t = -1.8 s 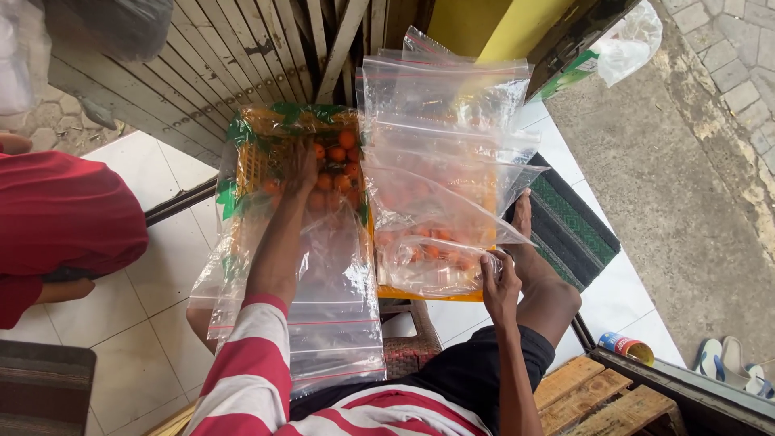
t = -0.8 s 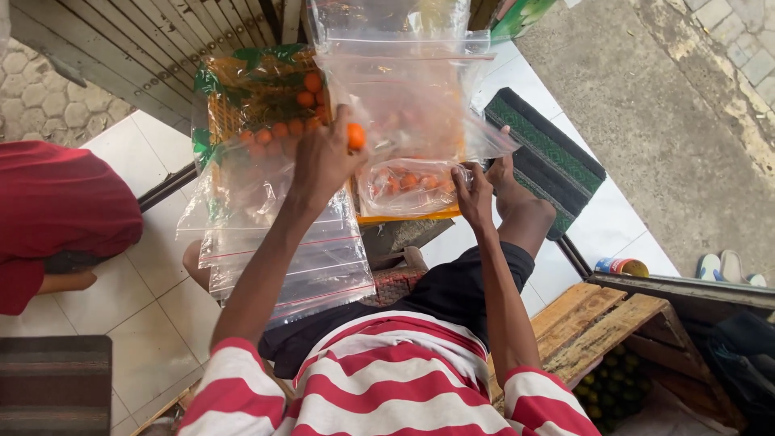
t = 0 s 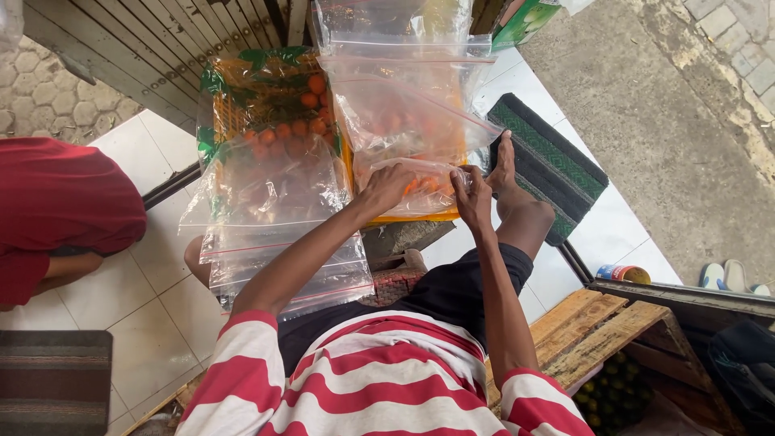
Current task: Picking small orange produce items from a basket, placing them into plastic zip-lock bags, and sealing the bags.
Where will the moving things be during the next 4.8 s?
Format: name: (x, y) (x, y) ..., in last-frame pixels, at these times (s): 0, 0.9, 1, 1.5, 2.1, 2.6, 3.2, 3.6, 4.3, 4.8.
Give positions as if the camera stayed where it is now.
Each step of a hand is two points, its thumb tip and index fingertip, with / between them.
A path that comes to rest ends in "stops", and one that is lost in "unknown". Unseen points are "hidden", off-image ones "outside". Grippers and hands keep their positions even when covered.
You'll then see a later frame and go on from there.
clear zip-lock bag: (418, 185) (416, 186) (416, 186) (416, 186) (407, 185) (403, 177) (404, 176) (404, 179) (411, 190) (417, 192)
small orange fruit: hidden hidden hidden hidden hidden hidden hidden hidden (386, 184) (413, 196)
left hand: (408, 193)/(408, 188) (387, 183)/(388, 193) (388, 185)/(388, 191) (388, 191)/(388, 193) (296, 144)/(294, 146) (316, 102)/(298, 92) (314, 95)/(306, 95) (303, 84)/(301, 90) (373, 183)/(372, 184) (407, 190)/(405, 196)

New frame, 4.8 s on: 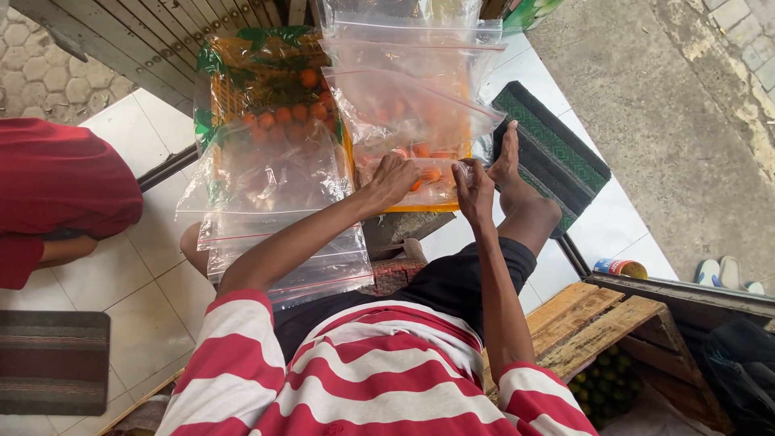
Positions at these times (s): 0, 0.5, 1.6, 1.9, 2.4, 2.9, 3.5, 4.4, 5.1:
clear zip-lock bag: (419, 180) (416, 181) (404, 167) (401, 168) (405, 176) (414, 180) (412, 179) (405, 175) (403, 169)
small orange fruit: hidden hidden (308, 74) (301, 75) (302, 80) (418, 183) (431, 180) (422, 179) (422, 179)
left hand: (408, 178)/(406, 184) (392, 193)/(402, 180) (315, 83)/(300, 73) (310, 82)/(294, 73) (309, 93)/(292, 71) (415, 194)/(416, 178) (424, 193)/(430, 171) (306, 92)/(303, 84) (323, 102)/(319, 99)
right hand: (455, 164)/(459, 161) (457, 164)/(461, 161) (446, 148)/(452, 148) (444, 149)/(450, 149) (448, 159)/(455, 158) (456, 163)/(459, 160) (455, 164)/(458, 161) (448, 157)/(453, 155) (446, 151)/(449, 148)

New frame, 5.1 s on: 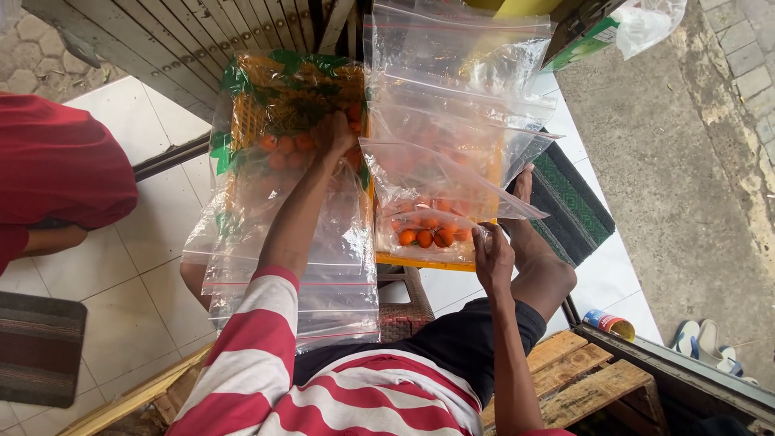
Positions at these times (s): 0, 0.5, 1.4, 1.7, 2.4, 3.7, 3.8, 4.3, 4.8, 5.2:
clear zip-lock bag: (430, 235) (429, 239) (439, 251) (438, 251) (437, 241) (465, 263) (470, 258) (477, 249) (529, 222) (537, 200)
small orange fruit: (407, 237) (407, 237) hidden hidden hidden (401, 253) (402, 248) (416, 234) (435, 217) (441, 199)
small orange fruit: (424, 239) (424, 239) hidden hidden hidden (433, 247) (437, 243) (448, 232) (460, 219) (472, 207)
small orange fruit: (443, 237) (443, 237) hidden hidden hidden (459, 267) (463, 259) (477, 250) (492, 239) (507, 229)
small orange fruit: hidden (328, 128) (456, 247) (462, 249) (467, 240) (483, 280) (489, 271) hidden hidden hidden
left hand: (350, 137)/(346, 133) (337, 135)/(320, 126) (455, 260)/(457, 238) (466, 262)/(464, 243) (462, 254)/(456, 241) (419, 235)/(401, 250) (432, 244)/(407, 239) (410, 216)/(412, 223) (451, 186)/(426, 181) (473, 192)/(448, 191)
right hand: (478, 226)/(480, 221) (478, 232)/(482, 228) (480, 247)/(487, 237) (480, 248)/(482, 236) (489, 244)/(491, 232) (501, 280)/(521, 260) (505, 274)/(531, 243) (537, 267)/(556, 273) (628, 247)/(634, 230) (638, 206)/(667, 159)

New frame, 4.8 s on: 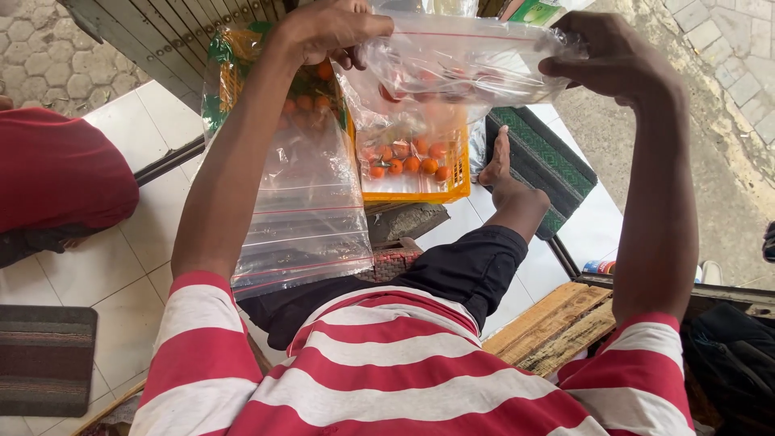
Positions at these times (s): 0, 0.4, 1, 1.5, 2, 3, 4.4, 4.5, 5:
clear zip-lock bag: (463, 61) (470, 51) (376, 102) (287, 150) (286, 157) (260, 132) (282, 162) (281, 163) (273, 160)
small orange fruit: (391, 90) (397, 81) (317, 93) (246, 149) (238, 151) (211, 131) (230, 165) (230, 165) (235, 170)
small orange fruit: (419, 106) (424, 88) (347, 105) (267, 150) (258, 150) (230, 125) (253, 163) stops
small orange fruit: (446, 108) (453, 91) (374, 107) (290, 148) (279, 148) hidden (275, 156) stops
small orange fruit: hidden hidden (402, 107) (313, 147) (298, 146) hidden (294, 148) (295, 149) (288, 147)
small orange fruit: (325, 70) (325, 70) (325, 70) (325, 70) (325, 70) hidden (339, 138) (325, 141) (310, 146)
left hand: (391, 34)/(372, 37) (409, 32)/(391, 42) (305, 76)/(310, 90) (236, 146)/(233, 122) (238, 141)/(245, 139) (228, 138)/(237, 141) (231, 162)/(241, 179) (233, 162)/(242, 180) (233, 161)/(244, 165)
right hand: (547, 67)/(550, 55) (560, 54)/outside (438, 101)/(449, 80) (343, 148)/(329, 107) (340, 144)/(339, 125) (321, 76)/(324, 71) (351, 140)/(334, 131) (324, 154)/(322, 134) (322, 157)/(307, 145)

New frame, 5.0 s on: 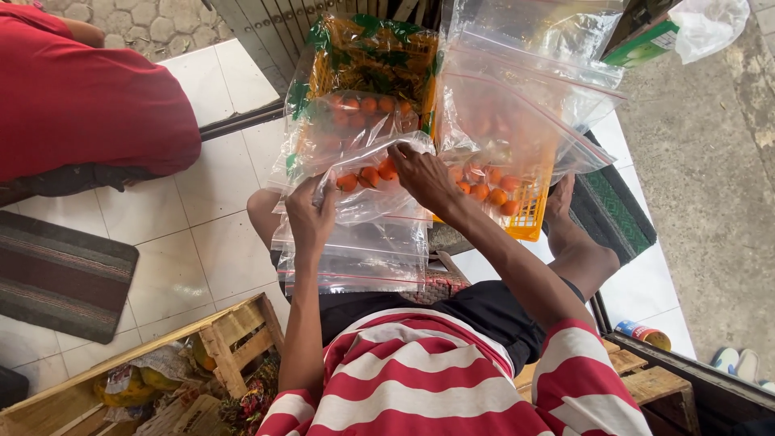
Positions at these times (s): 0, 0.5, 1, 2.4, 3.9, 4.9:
small orange fruit: (326, 177) (330, 182) (333, 188) (334, 156) hidden (334, 163)
small orange fruit: (346, 182) (356, 185) (351, 186) (354, 158) hidden (355, 164)
small orange fruit: (397, 161) (403, 163) (409, 166) (415, 168) hidden (420, 169)
left hand: (332, 173)/(339, 177) (340, 179)/(346, 173) (342, 177)/(347, 169) (334, 151)/(316, 141) (311, 174)/(298, 171) (326, 199)/(312, 195)
right hand: (404, 173)/(393, 159) (411, 164)/(404, 165) (420, 167)/(421, 147) (437, 160)/(440, 168) (434, 194)/(443, 179) (442, 196)/(450, 192)

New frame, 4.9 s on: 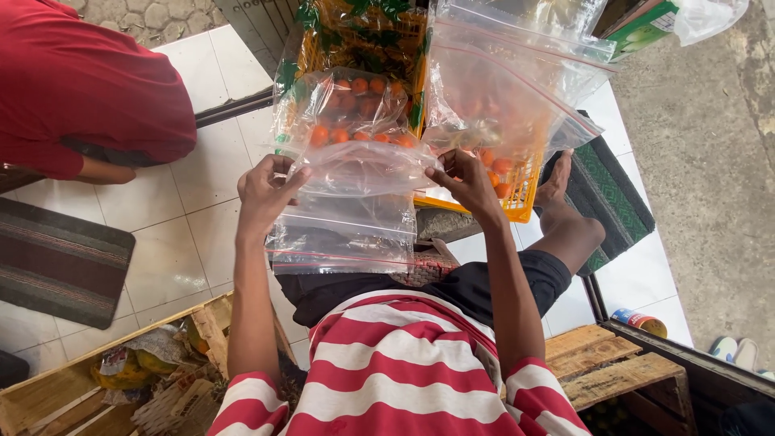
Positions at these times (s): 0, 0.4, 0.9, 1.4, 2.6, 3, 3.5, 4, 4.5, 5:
left hand: (310, 171)/(296, 168) (286, 162)/(294, 167) (304, 177)/(297, 176) (284, 181)/(283, 178) (303, 170)/(300, 170) (272, 170)/(287, 159) (294, 180)/(290, 156) (277, 190)/(279, 178) (289, 199)/(278, 198) (292, 198)/(282, 198)
right hand: (429, 171)/(437, 166) (433, 167)/(431, 170) (428, 180)/(434, 175) (439, 167)/(445, 174) (440, 177)/(440, 175) (464, 179)/(456, 168) (445, 168)/(449, 160) (442, 168)/(452, 176) (433, 188)/(439, 183) (433, 181)/(442, 174)

